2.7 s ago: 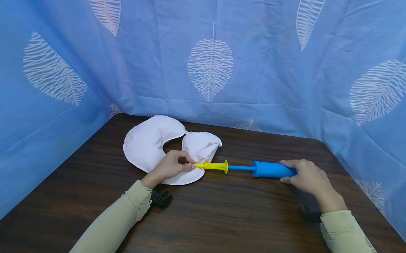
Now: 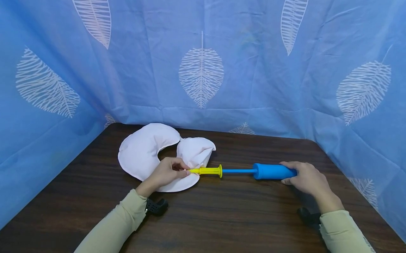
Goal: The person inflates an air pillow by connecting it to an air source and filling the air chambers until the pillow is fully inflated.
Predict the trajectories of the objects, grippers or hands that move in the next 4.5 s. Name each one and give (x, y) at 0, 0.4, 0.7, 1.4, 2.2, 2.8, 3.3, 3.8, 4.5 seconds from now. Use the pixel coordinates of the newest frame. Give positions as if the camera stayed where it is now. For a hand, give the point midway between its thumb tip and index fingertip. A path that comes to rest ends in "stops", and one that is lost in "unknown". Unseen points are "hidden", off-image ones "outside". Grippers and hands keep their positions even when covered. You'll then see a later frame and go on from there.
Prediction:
blue and yellow hand air pump: (266, 171) (263, 172) (250, 173) (233, 175) (259, 175) (251, 175) (233, 175) (250, 175) (269, 176)
right hand: (286, 172) (283, 172) (269, 174) (252, 177) (280, 176) (268, 177) (250, 177) (270, 176) (292, 175)

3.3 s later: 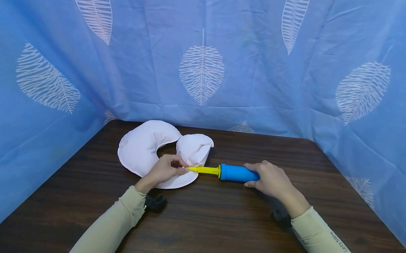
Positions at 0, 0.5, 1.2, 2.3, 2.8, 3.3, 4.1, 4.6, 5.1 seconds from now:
blue and yellow hand air pump: (232, 173) (249, 173) (268, 174) (236, 172) (263, 172) (264, 172) (233, 172) (250, 171) (262, 171)
right hand: (249, 175) (268, 175) (290, 173) (256, 175) (283, 174) (282, 173) (251, 172) (269, 172) (280, 172)

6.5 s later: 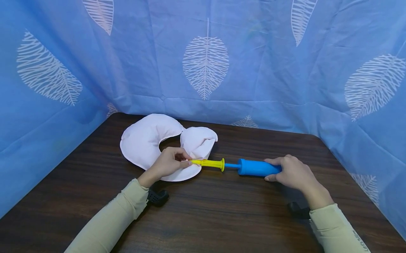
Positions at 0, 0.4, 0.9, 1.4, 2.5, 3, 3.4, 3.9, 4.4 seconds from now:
blue and yellow hand air pump: (250, 167) (264, 168) (252, 167) (238, 169) (267, 170) (252, 169) (237, 168) (247, 167) (267, 168)
right hand: (269, 169) (284, 170) (270, 170) (255, 171) (287, 171) (270, 171) (255, 170) (266, 170) (286, 169)

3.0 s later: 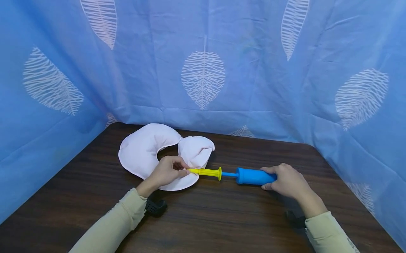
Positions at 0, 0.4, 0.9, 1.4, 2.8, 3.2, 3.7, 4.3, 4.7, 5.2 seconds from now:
blue and yellow hand air pump: (249, 176) (234, 176) (243, 175) (263, 176) (244, 176) (262, 176) (267, 175) (243, 175) (236, 176) (249, 176)
right hand: (266, 178) (251, 178) (262, 178) (282, 177) (263, 177) (281, 177) (287, 175) (261, 176) (255, 177) (269, 177)

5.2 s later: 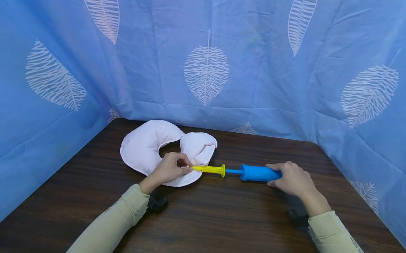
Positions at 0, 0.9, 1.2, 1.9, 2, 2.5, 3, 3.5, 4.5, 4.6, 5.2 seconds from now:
blue and yellow hand air pump: (252, 174) (259, 173) (242, 172) (241, 173) (246, 173) (260, 173) (245, 174) (238, 175) (267, 173) (267, 174) (241, 174)
right hand: (272, 175) (277, 174) (261, 174) (261, 174) (265, 174) (279, 173) (264, 176) (257, 177) (288, 174) (288, 174) (261, 176)

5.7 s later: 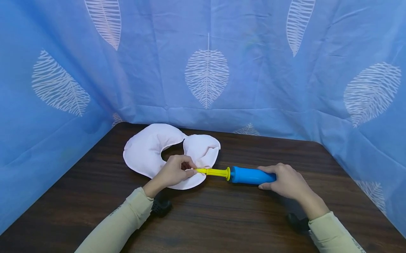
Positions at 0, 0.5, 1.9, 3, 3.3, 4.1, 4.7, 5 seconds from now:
blue and yellow hand air pump: (242, 176) (267, 175) (240, 176) (272, 174) (276, 175) (241, 175) (266, 174) (273, 175)
right hand: (263, 177) (286, 175) (258, 178) (293, 175) (297, 175) (259, 177) (286, 176) (293, 176)

